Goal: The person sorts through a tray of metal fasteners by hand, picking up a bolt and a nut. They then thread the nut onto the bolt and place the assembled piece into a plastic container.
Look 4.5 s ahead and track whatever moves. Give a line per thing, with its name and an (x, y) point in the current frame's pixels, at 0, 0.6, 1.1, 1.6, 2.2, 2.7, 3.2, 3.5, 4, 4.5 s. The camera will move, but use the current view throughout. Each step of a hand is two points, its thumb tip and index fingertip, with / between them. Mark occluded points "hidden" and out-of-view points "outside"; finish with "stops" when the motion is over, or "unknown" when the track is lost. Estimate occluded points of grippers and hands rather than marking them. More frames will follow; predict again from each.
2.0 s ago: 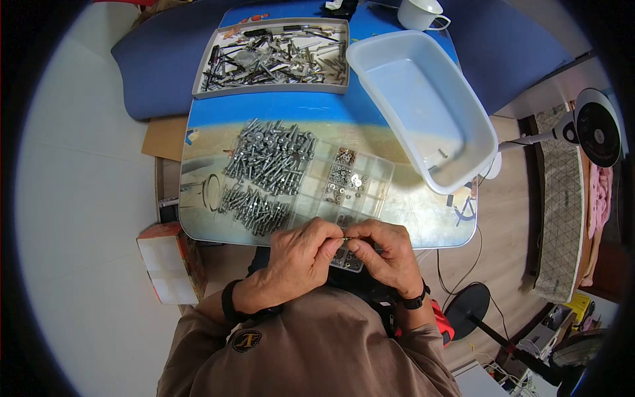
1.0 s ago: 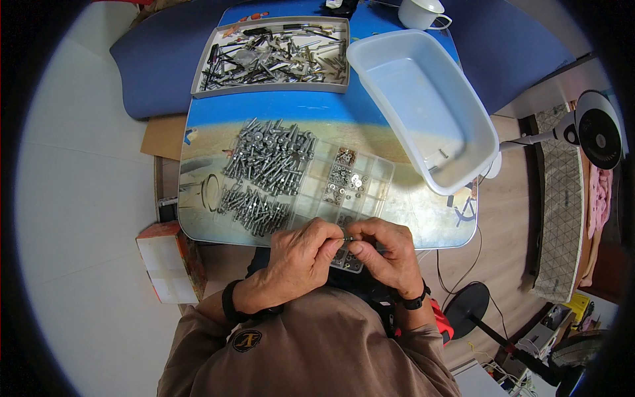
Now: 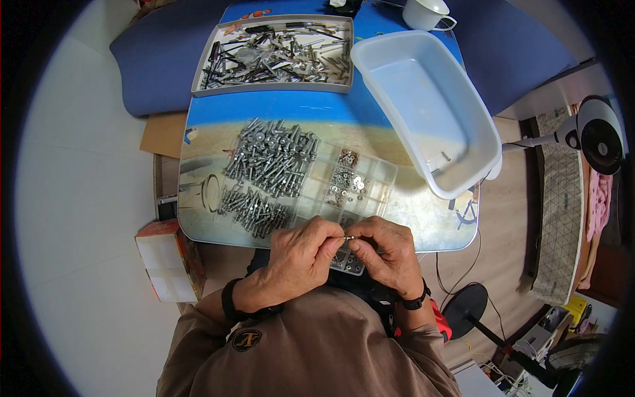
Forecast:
small silver bolt: (347, 237) (346, 239) (346, 244) (347, 239) (344, 229) hidden hidden hidden (328, 234) (341, 226)
left hand: (339, 240)/(336, 234) (338, 242)/(335, 238) (338, 246)/(336, 241) (339, 241)/(337, 237) (338, 231)/(336, 225) (335, 237)/(336, 231) (303, 266)/(307, 257) (307, 260)/(305, 257) (322, 235)/(318, 232) (337, 227)/(328, 223)
right hand: (349, 244)/(351, 235) (348, 245)/(350, 236) (348, 250)/(351, 241) (352, 246)/(351, 234) (349, 239)/(351, 224) (343, 247)/(348, 235) (318, 263)/(324, 256) (321, 260)/(325, 248) (331, 245)/(335, 229) (348, 239)/(350, 230)

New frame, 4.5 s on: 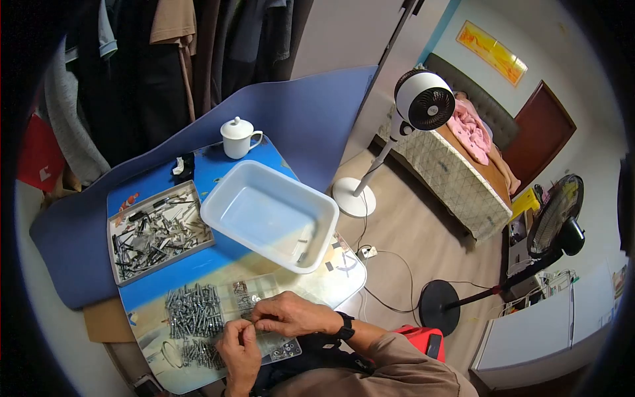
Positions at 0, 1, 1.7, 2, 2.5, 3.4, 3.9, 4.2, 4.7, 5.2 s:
small silver bolt: (252, 323) hidden hidden hidden (267, 324) (264, 320) stops
left hand: (251, 325)/(246, 327) (257, 323)/(252, 326) (261, 322)/(257, 327) (259, 325)/(256, 327) (263, 328)/(260, 326) (262, 323)/(257, 322) stops
right hand: (259, 327)/(259, 322) (270, 324)/(268, 318) (273, 323)/(273, 319) (275, 323)/(274, 320) (272, 328)/(267, 320) (268, 322)/(267, 316) stops

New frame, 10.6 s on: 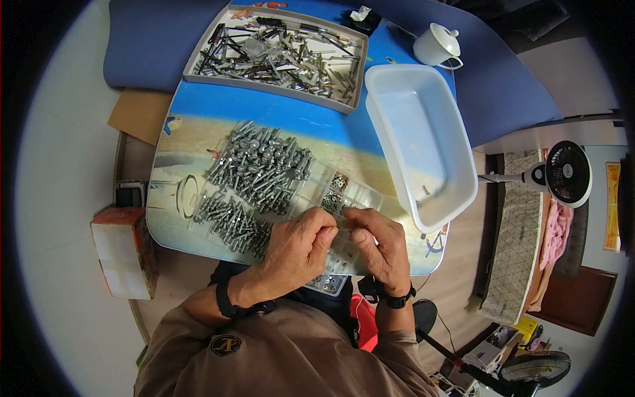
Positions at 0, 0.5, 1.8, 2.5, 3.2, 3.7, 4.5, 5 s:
small silver bolt: (343, 229) (343, 230) (339, 221) (348, 248) (309, 229) (442, 207) (412, 176) (412, 176)
left hand: (337, 230)/(332, 226) (336, 228)/(331, 226) (330, 227)/(328, 221) (348, 252)/(342, 250) (304, 236)/(297, 235) (449, 209)/(445, 207) (231, 255)/(232, 248) (251, 245)/(248, 238)
right hand: (346, 235)/(348, 220) (346, 236)/(350, 224) (352, 237)/(354, 227) (349, 263)/(354, 246) (334, 238)/(335, 225) (362, 273)/(365, 263) (354, 280)/(358, 276) (340, 277)/(343, 272)

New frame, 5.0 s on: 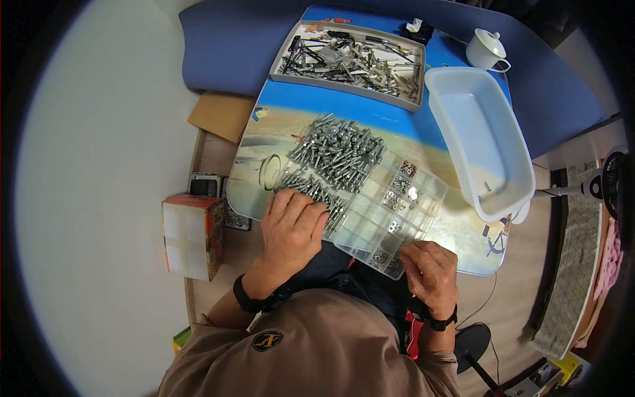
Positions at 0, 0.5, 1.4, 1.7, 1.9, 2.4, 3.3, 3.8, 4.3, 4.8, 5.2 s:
left hand: (324, 217)/(322, 207) (326, 213)/(321, 208) (392, 247)/(392, 238) (393, 245)/(387, 242) (393, 244)/(388, 243) (388, 236)/(385, 236) stops
right hand: (403, 257)/(406, 248) (401, 254)/(404, 244) (401, 249)/(402, 241) (396, 252)/(399, 242) (395, 251)/(399, 240) (395, 244)/(400, 234) (395, 241)/(401, 234) (396, 242)/(400, 236) (396, 242)/(400, 236) (398, 238)/(401, 231) (401, 239)/(403, 232)

